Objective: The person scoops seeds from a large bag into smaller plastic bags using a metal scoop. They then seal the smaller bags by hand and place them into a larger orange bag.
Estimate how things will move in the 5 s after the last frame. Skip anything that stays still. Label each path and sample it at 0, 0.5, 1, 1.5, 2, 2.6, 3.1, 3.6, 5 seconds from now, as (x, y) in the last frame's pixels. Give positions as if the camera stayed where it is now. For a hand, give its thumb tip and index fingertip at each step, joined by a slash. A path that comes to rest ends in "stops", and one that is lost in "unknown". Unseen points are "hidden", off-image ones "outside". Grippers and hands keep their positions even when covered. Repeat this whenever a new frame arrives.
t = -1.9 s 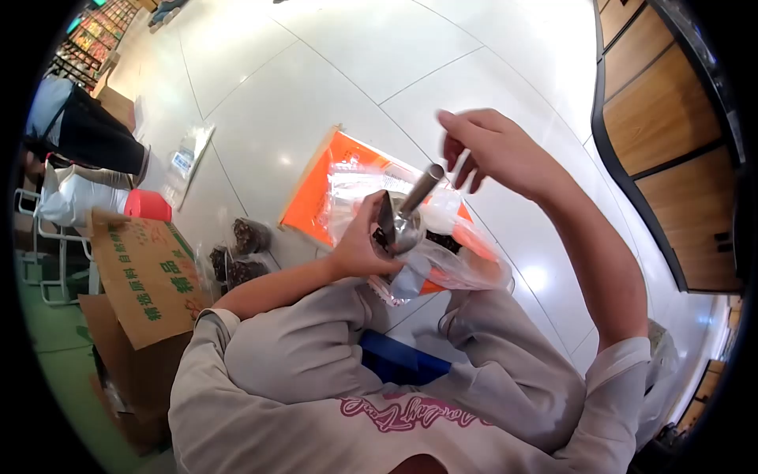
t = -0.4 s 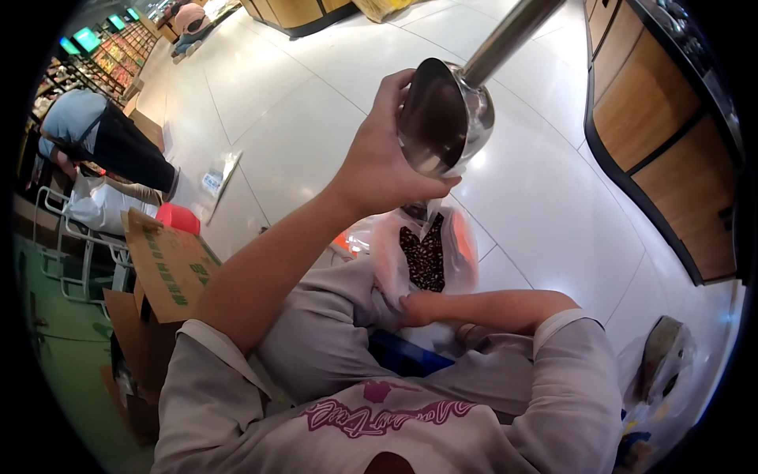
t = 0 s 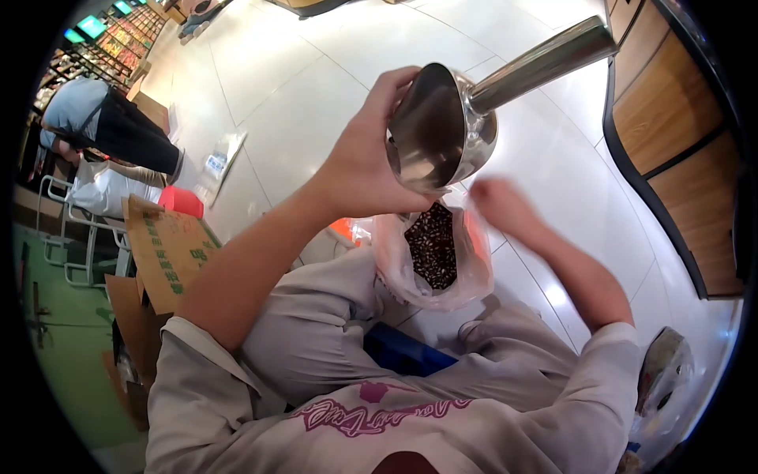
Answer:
metal scoop: (448, 124) (482, 192) (587, 198) (497, 258) (459, 278) (454, 263) (446, 257) (450, 254) (465, 251)
small clear bag of seeds: (413, 237) (410, 249) (404, 217) (394, 197) (383, 194) (388, 199) (392, 199) (381, 196) (391, 202)
left hand: (439, 191)/(428, 73) (455, 238)/(472, 154) (422, 179)/(394, 104) (413, 176)/(393, 92) (405, 175)/(391, 98) (412, 177)/(404, 100) (415, 181)/(412, 105) (409, 176)/(402, 101) (413, 190)/(421, 111)
right hand: (475, 193)/(476, 194) (543, 183)/(555, 169) (626, 235)/(649, 253) (470, 291)/(471, 295) (463, 293)/(472, 297) (460, 266)/(458, 235) (451, 264)/(451, 227) (459, 261)/(459, 224) (486, 272)/(489, 261)

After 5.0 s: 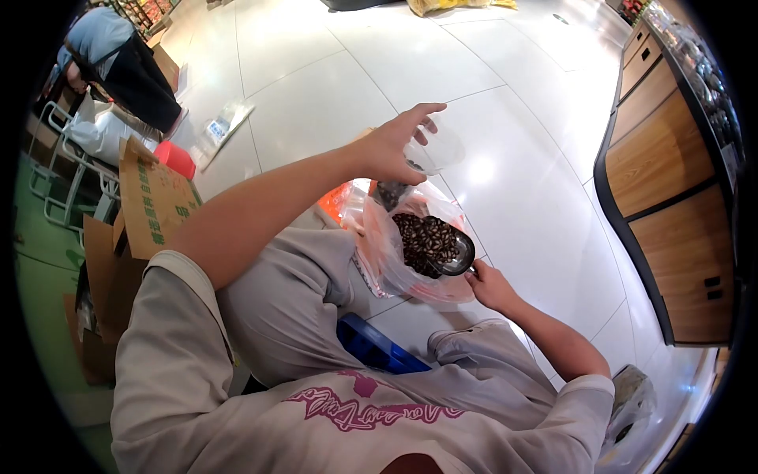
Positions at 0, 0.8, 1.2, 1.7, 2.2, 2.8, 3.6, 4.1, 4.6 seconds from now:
metal scoop: (450, 250) (476, 217) (476, 206) (468, 226) (464, 221) (488, 212) (423, 249) (421, 247) (425, 254)
small clear bag of seeds: (400, 180) (373, 191) (380, 214) (399, 233) (410, 235) (384, 170) (276, 249) hidden hidden
left hand: (423, 173)/(443, 107) (398, 187)/(416, 123) (415, 211)/(439, 151) (411, 229)/(457, 175) (417, 235)/(466, 176) (387, 155)/(394, 83) (281, 259)/(269, 243) (266, 281)/(254, 266) (268, 270)/(258, 257)
right hand: (468, 272)/(471, 264) (509, 244)/(514, 247) (513, 235)/(517, 240) (508, 244)/(519, 250) (515, 247)/(516, 248) (526, 241)/(530, 244) (438, 272)/(442, 264) (432, 270)/(438, 262) (440, 270)/(444, 264)

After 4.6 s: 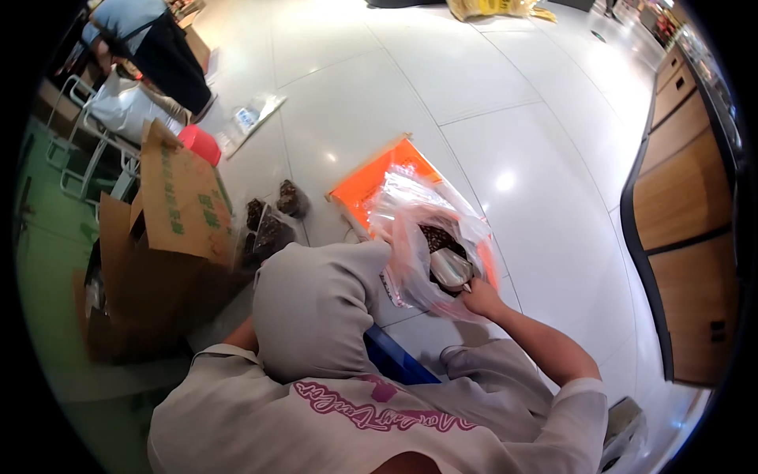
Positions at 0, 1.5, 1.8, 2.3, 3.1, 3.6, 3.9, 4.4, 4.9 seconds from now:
metal scoop: (450, 269) (451, 249) (451, 249) (451, 249) (451, 249) (451, 249) (451, 249) hidden hidden
large translucent bag of seeds: (441, 261) (442, 270) (445, 269) (447, 260) (442, 274) (477, 284) (497, 294) (516, 314) (526, 311)
large orange and silver sack: (400, 204) (400, 204) (400, 204) (400, 204) (400, 204) (400, 204) (400, 204) (400, 204) (446, 246)
left hand: (289, 270)/(281, 256) (433, 209)/(429, 215) (431, 206)/(423, 212) (446, 194)/(443, 192) (416, 228)/(437, 218) (436, 231)/(436, 238) (484, 261)/(479, 265) (558, 289)/(559, 287) (479, 272)/(477, 277)
right hand: (464, 289)/(467, 282) (499, 252)/(499, 259) (499, 253)/(497, 259) (481, 266)/(489, 257) (478, 283)/(487, 282) (541, 279)/(535, 285) (531, 266)/(529, 279) (506, 298)/(522, 275) (542, 299)/(535, 296)

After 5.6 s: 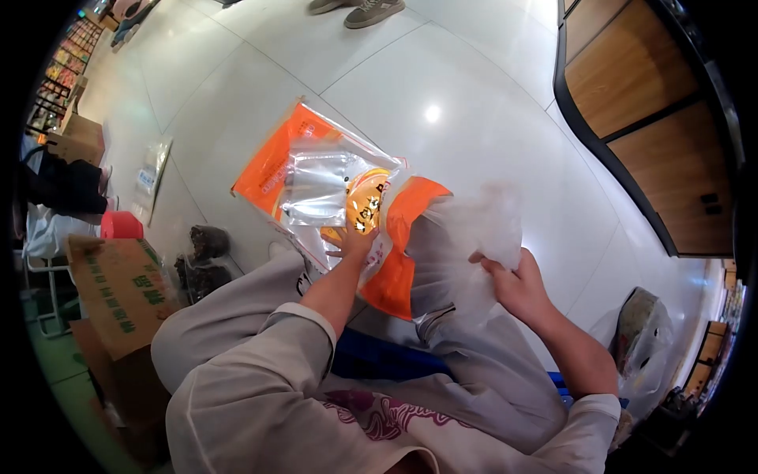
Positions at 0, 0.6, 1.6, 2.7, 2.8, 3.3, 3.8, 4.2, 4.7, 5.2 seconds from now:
large translucent bag of seeds: (462, 255) (467, 259) (545, 249) (385, 203) (381, 209) (382, 221) (363, 229) (371, 238) (379, 246) (331, 253)
large orange and silver sack: (349, 207) (354, 204) (355, 198) (330, 194) stops
left hand: (380, 226)/(345, 211) (412, 218)/(402, 198) (408, 203)/(389, 183) (371, 244)/(386, 264) (376, 245)/(386, 263) (367, 232)/(373, 249) (343, 211)/(343, 222) (349, 200)/(342, 201) (371, 258)/(373, 250) (299, 259)/(305, 240)
right hand: (486, 262)/(475, 256) (489, 270)/(478, 267) (604, 256)/(599, 234) (404, 198)/(391, 200) (399, 232)/(391, 234) (323, 288)/(305, 280) (366, 194)/(367, 179) (375, 218)/(382, 198) (441, 269)/(456, 241) (383, 262)/(365, 225)

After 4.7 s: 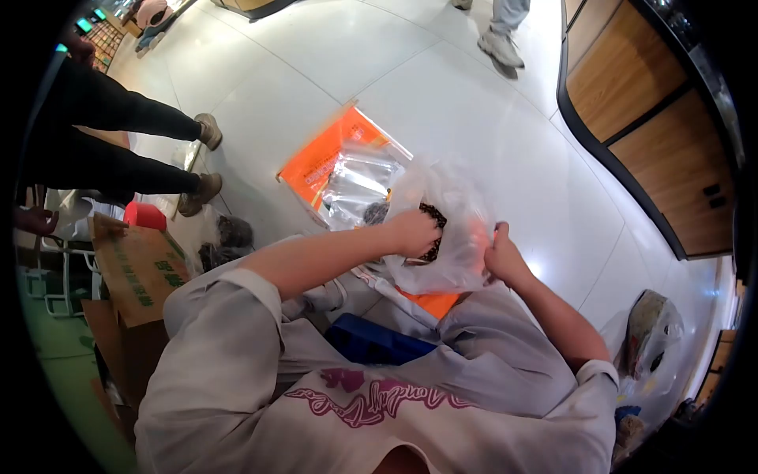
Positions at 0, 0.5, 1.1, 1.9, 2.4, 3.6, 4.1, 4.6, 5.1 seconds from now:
metal scoop: hidden hidden hidden hidden (407, 268) hidden hidden hidden (411, 252)
large translucent bag of seeds: (436, 230) (408, 234) (411, 244) (419, 243) (414, 246) (413, 241) (416, 244) (417, 245) (417, 236)
left hand: (428, 240)/(429, 235) (366, 241)/(369, 226) (364, 229)/(381, 215) (388, 251)/(410, 232) (355, 273)/(384, 269) (370, 236)/(399, 202) (379, 234)/(395, 206) (389, 246)/(410, 223) (398, 245)/(404, 223)
right hand: (486, 246)/(495, 227) (461, 228)/(451, 202) (406, 279)/(408, 274) (439, 277)/(445, 275) (430, 310)/(424, 295) (446, 261)/(456, 224) (452, 266)/(452, 235) (421, 266)/(422, 262) (428, 247)/(427, 244)

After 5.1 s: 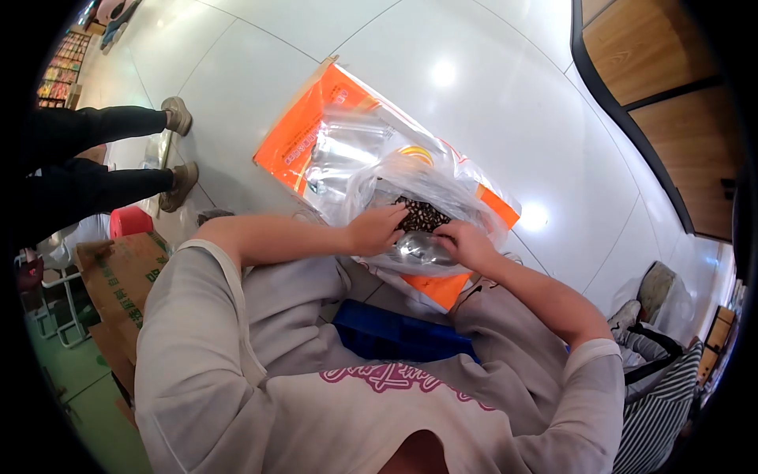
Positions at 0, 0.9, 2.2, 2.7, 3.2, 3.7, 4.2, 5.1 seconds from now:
metal scoop: (419, 249) (432, 180) (448, 239) (445, 228) (439, 234) (436, 227) (448, 238) (452, 227)
small clear bag of seeds: hidden hidden (246, 310) (255, 300) (214, 236) (362, 242) (346, 209) (382, 223)
left hand: (402, 236)/(408, 208) (430, 220)/(436, 203) (245, 326)/(230, 322) (237, 300)/(235, 302) (176, 230)/(185, 239) (326, 216)/(319, 227) (331, 189)/(318, 200) (365, 205)/(352, 209)
right hand: (439, 239)/(438, 235) (464, 154)/(455, 158) (457, 233)/(464, 250) (453, 226)/(459, 239) (442, 233)/(449, 240) (434, 231)/(437, 234) (443, 237)/(451, 240) (479, 225)/(484, 229)

